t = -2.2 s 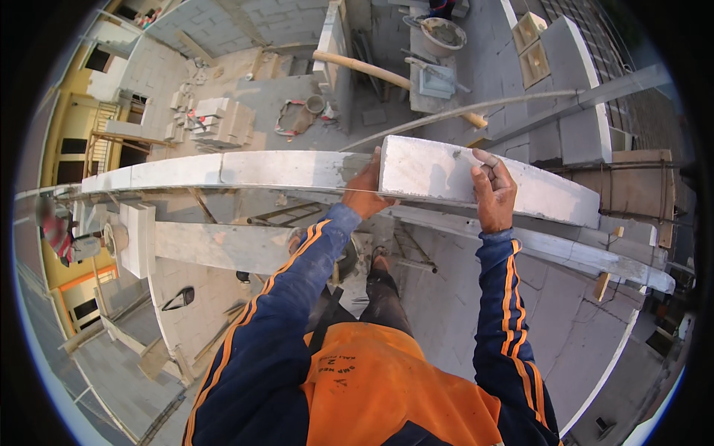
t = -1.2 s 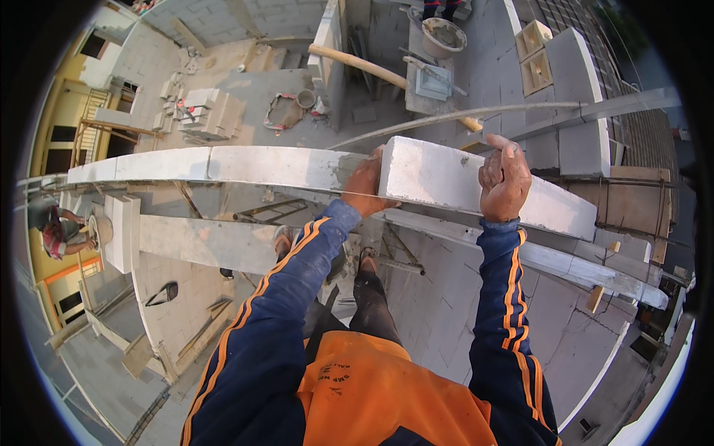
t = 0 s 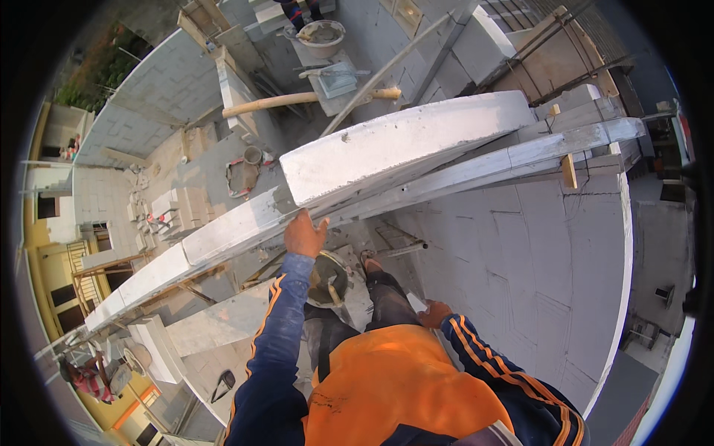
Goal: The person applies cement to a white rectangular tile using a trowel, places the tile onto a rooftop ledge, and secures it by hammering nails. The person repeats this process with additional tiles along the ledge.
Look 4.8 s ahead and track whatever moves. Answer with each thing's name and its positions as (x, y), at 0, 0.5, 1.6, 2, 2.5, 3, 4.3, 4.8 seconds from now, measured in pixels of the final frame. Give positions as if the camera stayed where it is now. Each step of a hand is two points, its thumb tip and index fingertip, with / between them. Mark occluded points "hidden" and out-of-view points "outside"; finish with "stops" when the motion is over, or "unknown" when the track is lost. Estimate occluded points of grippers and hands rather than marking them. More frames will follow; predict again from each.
left hand: (327, 222)/(308, 211) (380, 180)/(401, 135) (376, 172)/(393, 130) (370, 178)/(375, 152) (376, 186)/(379, 158) (388, 181)/(396, 143) (398, 254)/(390, 252) (308, 314)/(302, 316)
right hand: (419, 313)/(426, 305) (630, 262)/(641, 257) (622, 274)/(618, 274) (616, 287)/(614, 287) (617, 291)/(616, 289) (608, 302)/(614, 298) (519, 205)/(504, 198) (385, 294)/(379, 285)

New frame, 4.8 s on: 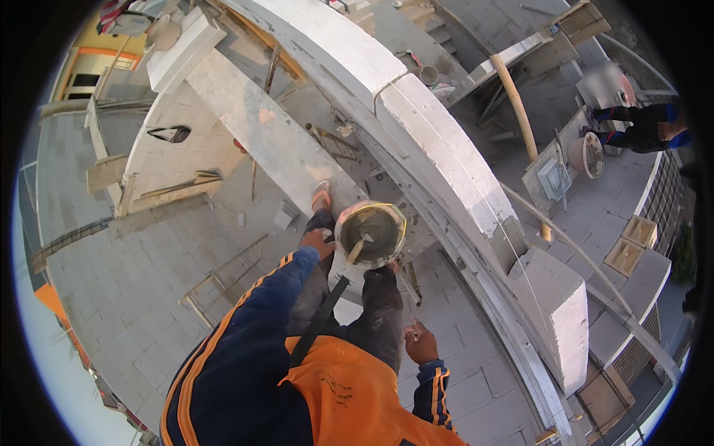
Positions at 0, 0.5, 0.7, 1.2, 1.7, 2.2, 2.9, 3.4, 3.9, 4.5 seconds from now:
white mortar bucket with yellow handle: (370, 235) (381, 232) (380, 236) (351, 244) (317, 279) (319, 272) (316, 259) (293, 239) (296, 237) (276, 194)
square-bladed metal trowel: (361, 243) (359, 246) (357, 248) (354, 251) (332, 267) (347, 258) (329, 255) (472, 215) (499, 239) (450, 193)
left hand: (336, 243)/(327, 233) (362, 230)/(364, 212) (358, 232)/(356, 215) (320, 258)/(308, 241) (286, 306)/(279, 286) (290, 303)/(285, 287) (279, 279)/(275, 265) (251, 262)/(248, 244) (247, 261)/(244, 241) (232, 226)/(233, 206)
right hand: (409, 334)/(413, 321) (389, 272)/(396, 266) (383, 271)/(392, 265) (363, 271)/(369, 261) (338, 297)/(356, 284) (363, 302)/(364, 296) (359, 309)/(365, 303) (465, 275)/(476, 261) (479, 292)/(492, 280) (427, 222)/(429, 227)

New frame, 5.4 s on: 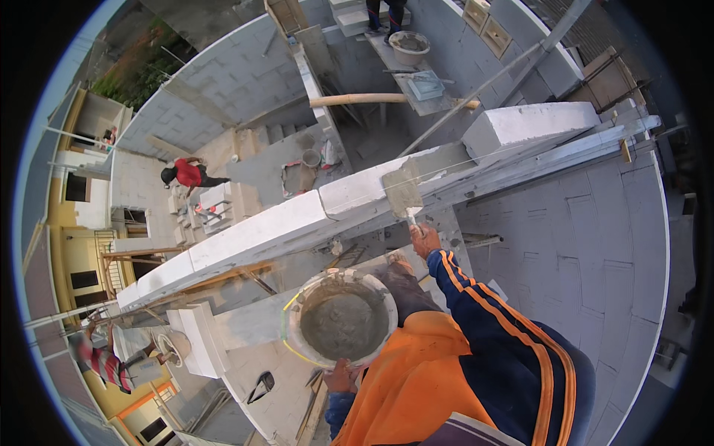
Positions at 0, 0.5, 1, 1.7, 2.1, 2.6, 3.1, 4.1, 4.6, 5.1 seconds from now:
white mortar bucket with yellow handle: (341, 320) (335, 330) (339, 322) (331, 314) (334, 321) (335, 317) (338, 306) (324, 313) (301, 313) (288, 310)
square-bladed metal trowel: (404, 194) (396, 188) (420, 209) (410, 184) (399, 169) (350, 272) (353, 295) (375, 185) (357, 202) (349, 204)
left hand: (343, 360)/(336, 355) (337, 372)/(333, 372) (343, 364)/(342, 366) (334, 357)/(339, 361) (346, 363)/(349, 362) (351, 356)/(340, 353) (360, 342)/(346, 341) (338, 353)/(331, 352) (306, 353)/(310, 356) (287, 349)/(285, 346)
right hand: (411, 229)/(414, 233) (407, 223)/(411, 214) (425, 249)/(431, 239) (412, 211)/(408, 221) (402, 187)/(404, 199) (389, 273)/(390, 267) (377, 296)/(378, 288) (411, 206)/(407, 197) (362, 227)/(368, 233) (350, 233)/(360, 237)

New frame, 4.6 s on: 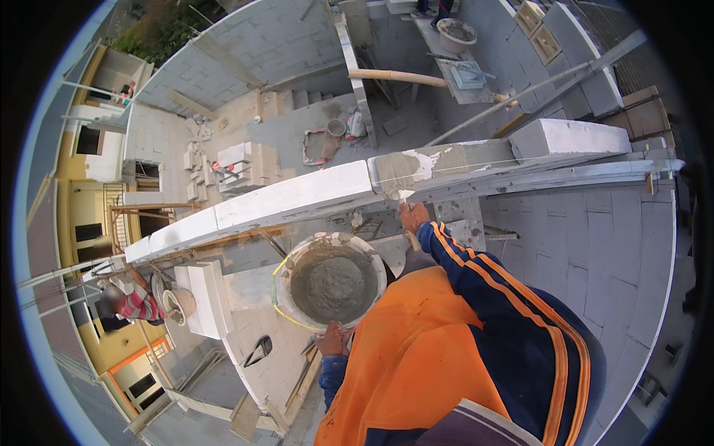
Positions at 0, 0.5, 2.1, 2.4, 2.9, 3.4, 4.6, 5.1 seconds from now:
white mortar bucket with yellow handle: (331, 282) (315, 277) (331, 256) (338, 266) (336, 274) (335, 279) (336, 281) (328, 283)
square-bladed metal trowel: (397, 178) (392, 179) hidden (351, 271) (391, 203) (410, 165) (412, 155) (433, 186)
left hand: (332, 324)/(335, 327) (310, 317)/(307, 314) (345, 286)/(337, 282) (342, 311)/(324, 300) (339, 315)/(327, 308) (338, 320)/(327, 314) (337, 323)/(327, 318) (328, 324)/(323, 321)
right hand: (399, 204)/(403, 211) (390, 208)/(397, 213) (380, 263)/(381, 258) (376, 274)/(382, 270) (422, 219)/(423, 213) (430, 204)/(431, 194) (409, 185)/(415, 191) (442, 217)/(446, 217)

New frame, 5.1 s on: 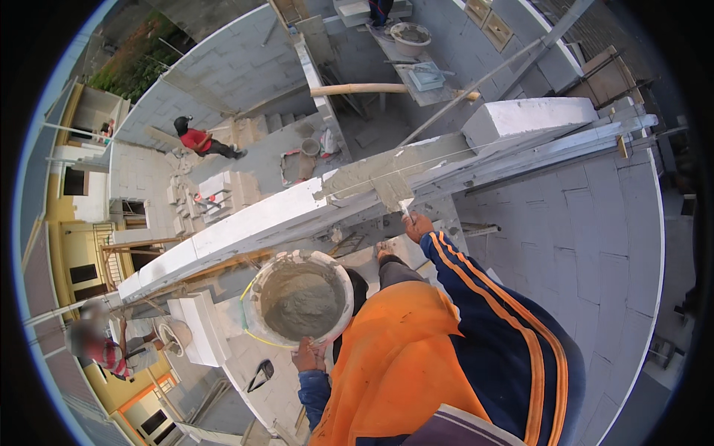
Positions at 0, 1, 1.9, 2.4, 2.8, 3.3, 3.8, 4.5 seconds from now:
white mortar bucket with yellow handle: (301, 299) (320, 284) (304, 299) (309, 296) (312, 294) (303, 301) (304, 297) (304, 293)
square-bladed metal trowel: (394, 192) (335, 281) (372, 174) (367, 174) (380, 178) (426, 164) (372, 194) (407, 197)
left hand: (306, 339)/(302, 336) (329, 323)/(318, 319) (313, 336)/(305, 333) (317, 331)/(311, 330) (323, 331)/(315, 329) (308, 339)/(306, 338) (308, 337)/(305, 338) (311, 329)/(305, 327)
right hand: (406, 221)/(411, 221) (358, 279)/(366, 271) (406, 198)/(405, 189) (384, 206)/(390, 196) (393, 209)/(401, 199) (428, 194)/(437, 191) (380, 218)/(389, 221) (418, 223)/(425, 221)

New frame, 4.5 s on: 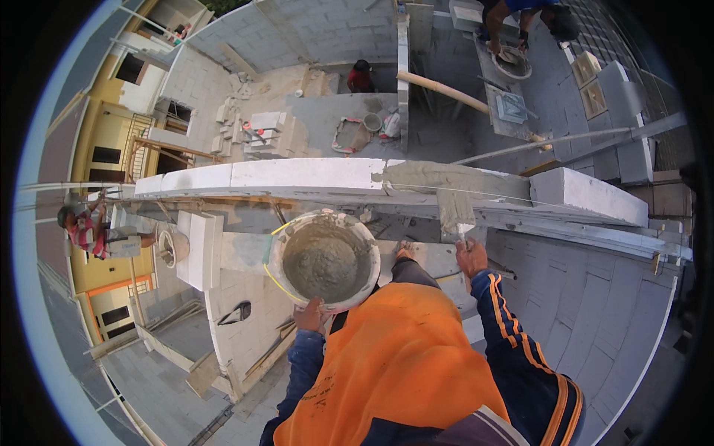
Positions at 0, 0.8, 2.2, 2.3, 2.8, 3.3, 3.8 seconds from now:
white mortar bucket with yellow handle: (325, 261) (326, 264) (279, 253) (280, 252) (276, 252) (285, 246) (280, 240)
square-bladed metal trowel: (456, 214) (342, 261) (399, 187) (383, 185) (412, 190) (310, 238) (300, 224)
left hand: (317, 297)/(311, 293) (321, 299)/(315, 296) (262, 278)/(259, 275) (263, 279)/(260, 275) (261, 278)/(258, 273) (271, 272)/(268, 267) (267, 268)/(265, 263)
right hand: (456, 243)/(462, 243) (370, 268)/(381, 271) (385, 209)/(386, 217) (373, 207)/(370, 216) (397, 216)/(400, 221) (320, 258)/(324, 255) (319, 240)/(330, 237)

